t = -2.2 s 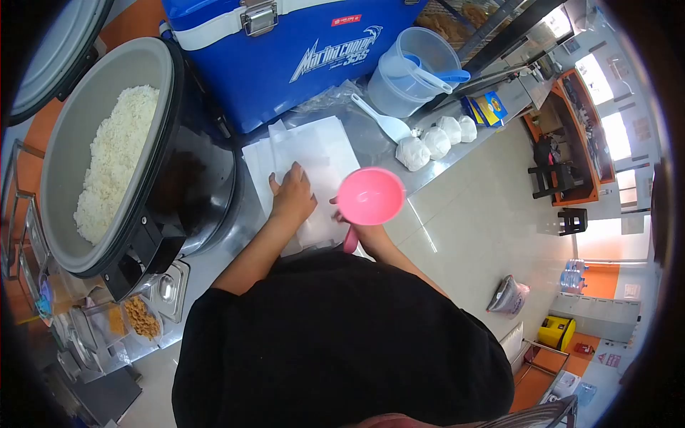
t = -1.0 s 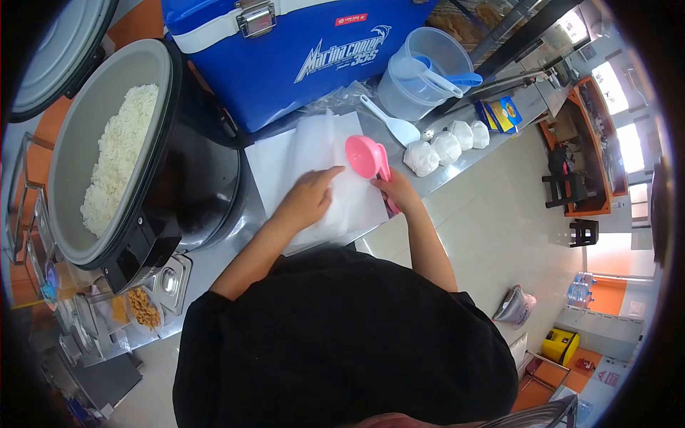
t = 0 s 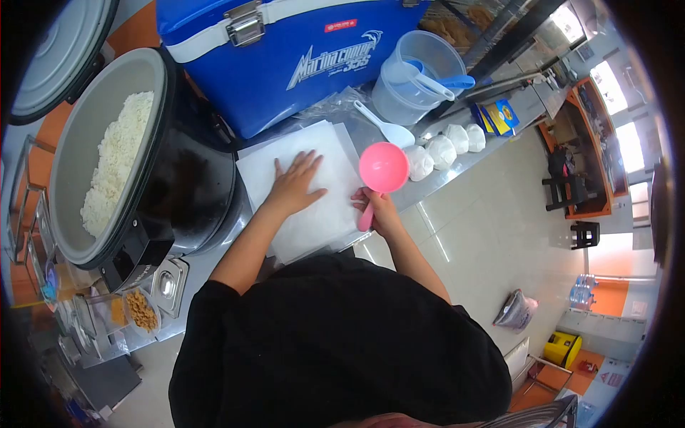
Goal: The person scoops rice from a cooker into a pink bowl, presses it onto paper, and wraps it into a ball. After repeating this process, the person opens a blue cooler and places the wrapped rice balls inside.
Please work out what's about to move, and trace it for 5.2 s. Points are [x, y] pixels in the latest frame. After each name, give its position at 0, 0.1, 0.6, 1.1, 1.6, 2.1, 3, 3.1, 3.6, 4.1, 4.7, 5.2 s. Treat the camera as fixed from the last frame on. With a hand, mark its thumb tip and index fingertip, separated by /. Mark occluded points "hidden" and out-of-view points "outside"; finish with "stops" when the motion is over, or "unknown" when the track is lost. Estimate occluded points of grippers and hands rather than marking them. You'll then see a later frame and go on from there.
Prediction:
pink rice scoop: [383, 169] [383, 166] [384, 52] [84, 136] [116, 172] [119, 176] [97, 226] [99, 228] [97, 228] [97, 216] [87, 218] [81, 211]
white wrapping paper sheet: [304, 190] [303, 190] [236, 219] stops
portion of white rice: hidden hidden hidden hidden hidden [127, 192] [98, 244] [101, 244] [99, 246] [97, 226] [86, 222] [79, 216]
left hand: [324, 195]/[319, 161] [299, 193]/[301, 167] [162, 298]/[156, 300] [138, 292]/[122, 285] [131, 286]/[122, 284] [132, 284]/[121, 284] [140, 293]/[129, 290] [139, 291]/[128, 290] [145, 293]/[136, 292] [149, 291]/[141, 291] [157, 291]/[150, 290] [142, 289]/[132, 287]
right hand: [365, 187]/[358, 191] [367, 185]/[362, 189] [364, 86]/[365, 78] [92, 109]/[84, 112] [118, 140]/[112, 149] [123, 151]/[118, 153] [99, 208]/[99, 192] [102, 210]/[103, 197] [103, 207]/[103, 198] [96, 203]/[108, 192] [89, 214]/[103, 202] [89, 211]/[101, 200]

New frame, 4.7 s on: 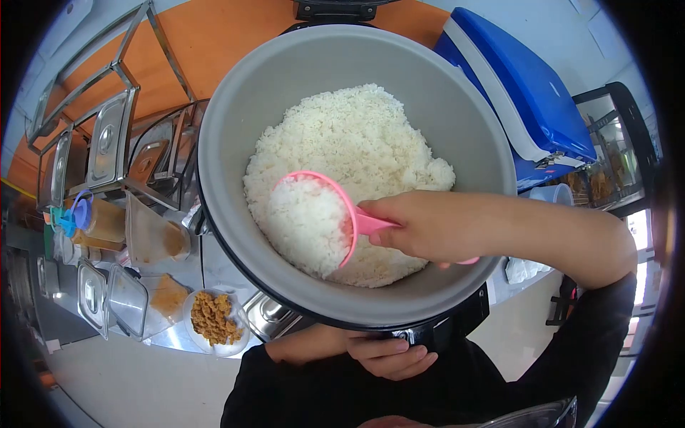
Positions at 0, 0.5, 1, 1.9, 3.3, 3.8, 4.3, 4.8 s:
pink rice scoop: [318, 221] [299, 200] [498, 180] [546, 277] [468, 260] stops
white wrapping paper sheet: [477, 284] [477, 284] [477, 284] [467, 267] [464, 278] [450, 272] [445, 269] [443, 271]
portion of white rice: [307, 226] [288, 207] [526, 175] [555, 276] hidden hidden hidden [456, 271]
left hand: [412, 353]/[428, 355] [420, 354]/[432, 356] [417, 350]/[420, 350] [463, 298]/[471, 278] [442, 259]/[454, 239] [454, 233]/[459, 220] [455, 232]/[459, 220] [450, 216]/[459, 219]
right hand: [379, 238]/[365, 217] [360, 225]/[343, 205] [518, 232]/[504, 236] [539, 299]/[532, 296] [481, 276]/[478, 257] [472, 273]/[473, 253] [468, 272]/[469, 252] [476, 262]/[478, 241]

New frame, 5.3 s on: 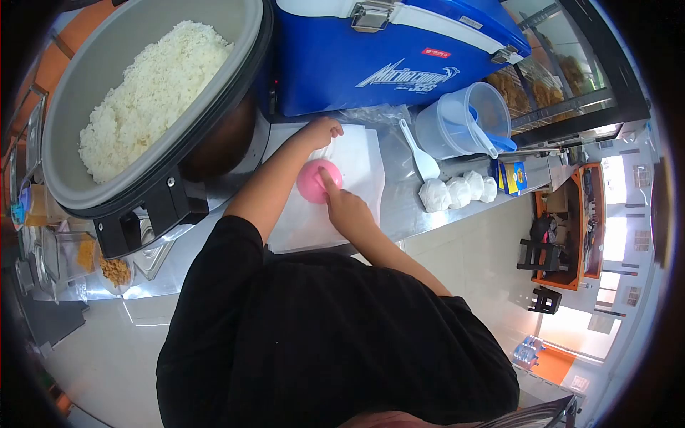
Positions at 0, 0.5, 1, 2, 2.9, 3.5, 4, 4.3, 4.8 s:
pink rice scoop: [319, 181] [328, 175] [337, 180] [330, 175] [338, 177] [319, 180] [323, 178] [326, 175] [325, 183]
left hand: [327, 131]/[340, 134] [322, 128]/[334, 119] [349, 240]/[365, 235] [352, 249]/[363, 244] [359, 251]/[374, 247] [367, 255]/[377, 248] [346, 228]/[351, 230] [275, 174]/[291, 155] [277, 175]/[291, 158]
right hand: [331, 200]/[325, 170] [346, 191]/[355, 163] [358, 198]/[352, 178] [350, 186]/[348, 156] [364, 191]/[355, 171] [351, 181]/[324, 170] [348, 183]/[334, 163] [350, 175]/[333, 154] [350, 185]/[327, 176]

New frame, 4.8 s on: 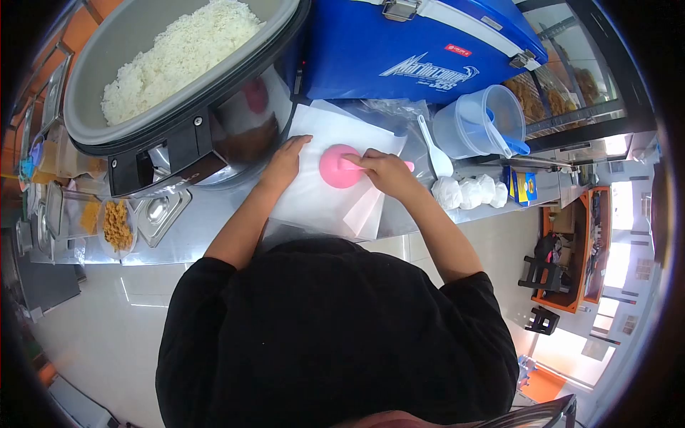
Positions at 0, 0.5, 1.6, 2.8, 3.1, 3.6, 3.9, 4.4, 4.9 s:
pink rice scoop: [341, 166] [408, 144] [422, 157] stops
white wrapping paper sheet: [337, 177] [335, 174] [338, 174] [340, 191] [342, 191] [341, 178] [341, 170] [341, 165] [349, 176]
left hand: [294, 153]/[310, 137] [309, 170]/[318, 158] [309, 220]/[313, 202] [315, 195]/[310, 187] [311, 199]/[310, 187] [309, 160]/[300, 163] [321, 147]/[324, 131] [332, 129]/[334, 122] [332, 181]/[343, 177]
right hand: [366, 169]/[345, 157] [412, 168]/[425, 149] [371, 229]/[369, 218] [392, 213]/[393, 203] [393, 197]/[392, 192] [398, 188]/[401, 183] [347, 201]/[347, 176] [347, 198]/[348, 175] [377, 174]/[372, 157]

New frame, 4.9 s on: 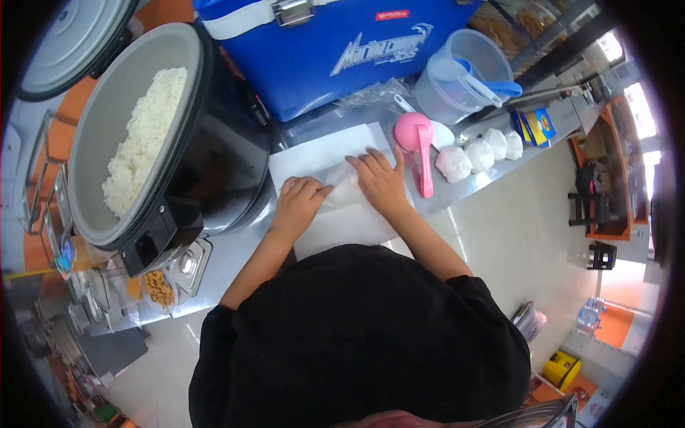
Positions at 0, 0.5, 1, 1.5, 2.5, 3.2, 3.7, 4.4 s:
white wrapping paper sheet: [340, 184] [329, 194] [333, 188] [339, 180] [336, 184] [355, 187] [353, 191] [366, 198]
portion of white rice: [340, 184] hidden hidden hidden [336, 184] [357, 188] [354, 193] [368, 199]
left hand: [321, 197]/[330, 189] [309, 208]/[313, 203] [321, 214]/[318, 205] [326, 189]/[316, 163] [313, 201]/[310, 190] [343, 205]/[328, 175] [342, 218]/[334, 174] [361, 216]/[338, 170]
right hand: [364, 174]/[352, 160] [365, 189]/[365, 185] [375, 190]/[365, 183] [372, 178]/[364, 157] [364, 195]/[364, 186] [331, 207]/[355, 175] [368, 167]/[369, 161] [367, 207]/[360, 176]

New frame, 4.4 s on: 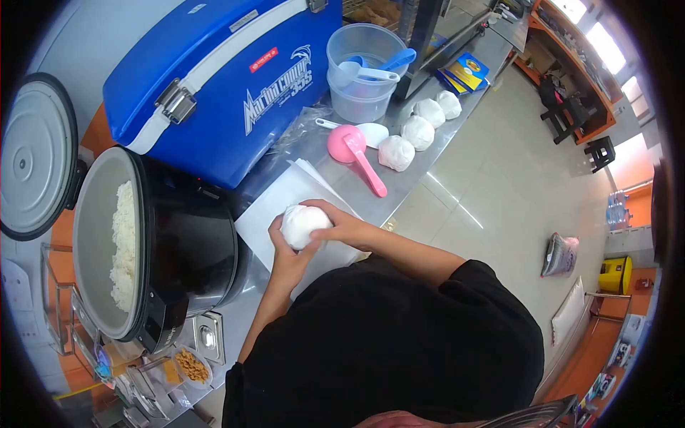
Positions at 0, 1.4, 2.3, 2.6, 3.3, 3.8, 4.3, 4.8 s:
pink rice scoop: [349, 147] [349, 147] [297, 167] [295, 198] [326, 211] [320, 131] [99, 262] [125, 288]
white wrapping paper sheet: [305, 227] [391, 169] [351, 191] stops
portion of white rice: [305, 227] [391, 169] [351, 191] stops
left hand: [317, 242]/[282, 212] [289, 250]/[284, 232] [313, 277]/[290, 241] [312, 272]/[291, 239] [296, 255]/[274, 231] [299, 282]/[302, 270] [171, 324]/[161, 327] [173, 325]/[162, 328]
right hand: [310, 233]/[301, 209] [400, 165]/[419, 142] [307, 220]/[301, 215] [321, 237]/[318, 233] [332, 240]/[327, 234] [339, 159]/[335, 139] [88, 257]/[78, 247] [115, 277]/[110, 275]

